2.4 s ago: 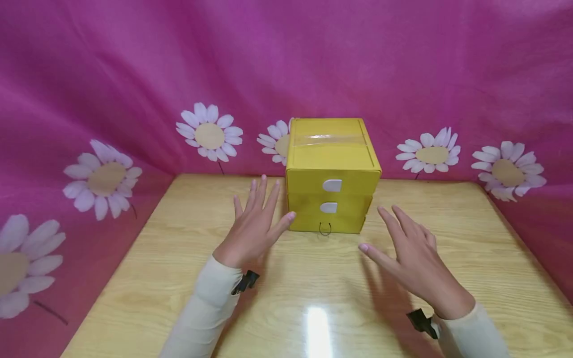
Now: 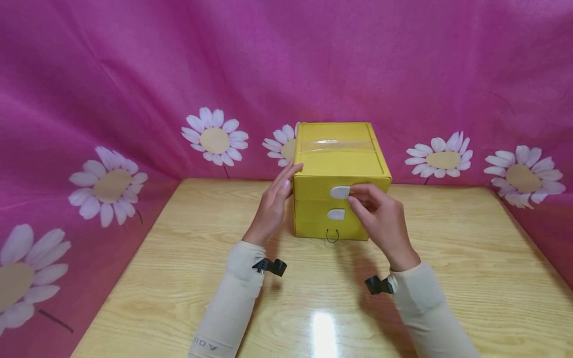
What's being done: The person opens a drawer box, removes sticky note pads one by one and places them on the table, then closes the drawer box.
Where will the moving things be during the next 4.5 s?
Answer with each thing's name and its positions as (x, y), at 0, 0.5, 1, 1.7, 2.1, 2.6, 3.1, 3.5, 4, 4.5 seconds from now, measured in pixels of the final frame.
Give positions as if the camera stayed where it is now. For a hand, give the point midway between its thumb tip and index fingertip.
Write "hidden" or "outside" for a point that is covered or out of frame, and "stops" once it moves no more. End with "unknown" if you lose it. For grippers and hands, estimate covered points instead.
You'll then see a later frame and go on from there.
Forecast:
yellow drawer with white handle: (342, 189) (341, 191) (342, 194) (342, 198) (342, 200) (343, 204) (343, 206) (342, 208) stops
right hand: (350, 195) (351, 196) (351, 201) (352, 206) (352, 210) (354, 218) (354, 223) (355, 227) (356, 232) (356, 234)

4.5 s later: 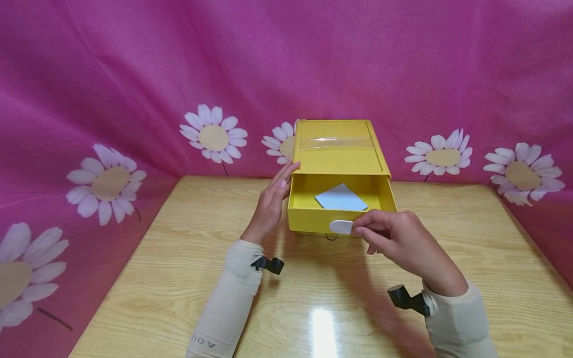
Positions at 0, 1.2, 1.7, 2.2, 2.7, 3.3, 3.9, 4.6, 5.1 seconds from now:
right hand: (356, 232) (355, 232) (354, 235) (355, 241) (356, 244) (355, 248) (356, 248) (377, 234) (365, 217)

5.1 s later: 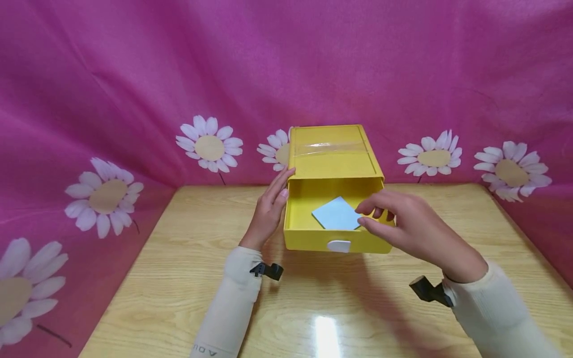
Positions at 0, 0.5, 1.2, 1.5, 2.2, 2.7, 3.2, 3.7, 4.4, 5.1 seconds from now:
right hand: (360, 219) (348, 210) (338, 222) (338, 223) (335, 222) (334, 218) (335, 217) (335, 218) (334, 216) (334, 213)

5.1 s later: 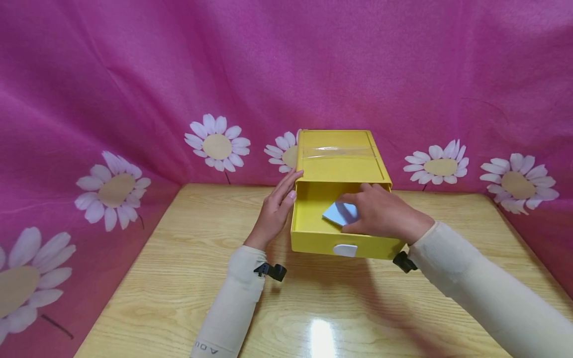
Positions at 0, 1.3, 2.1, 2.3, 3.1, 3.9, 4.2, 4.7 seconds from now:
light blue sticky note pad: (347, 213) (357, 203) (388, 199) (395, 201) (412, 202) (427, 209) (431, 212) (433, 225)
right hand: (341, 216) (353, 207) (381, 203) (390, 205) (405, 205) (418, 211) (421, 213) (421, 224)

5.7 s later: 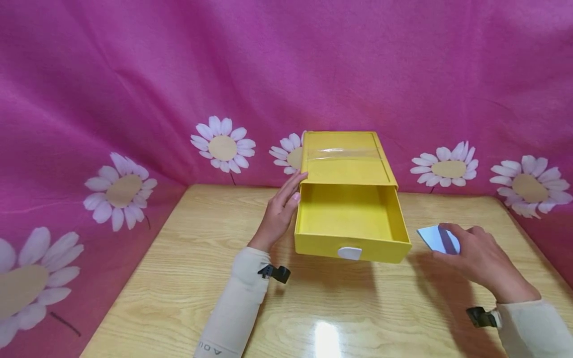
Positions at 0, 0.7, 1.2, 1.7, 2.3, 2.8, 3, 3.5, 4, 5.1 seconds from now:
light blue sticky note pad: (441, 240) (442, 245) (448, 248) (453, 250) (456, 252) stops
right hand: (431, 237) (436, 242) (444, 245) (449, 247) (451, 249) stops

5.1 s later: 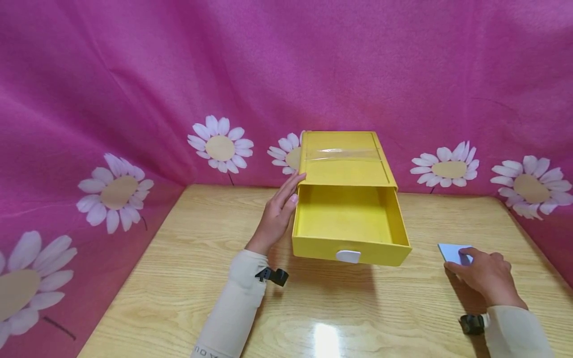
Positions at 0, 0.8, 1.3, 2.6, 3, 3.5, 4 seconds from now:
right hand: (453, 253) (454, 251) (451, 243) (432, 237) (428, 240) (425, 243) (419, 255)

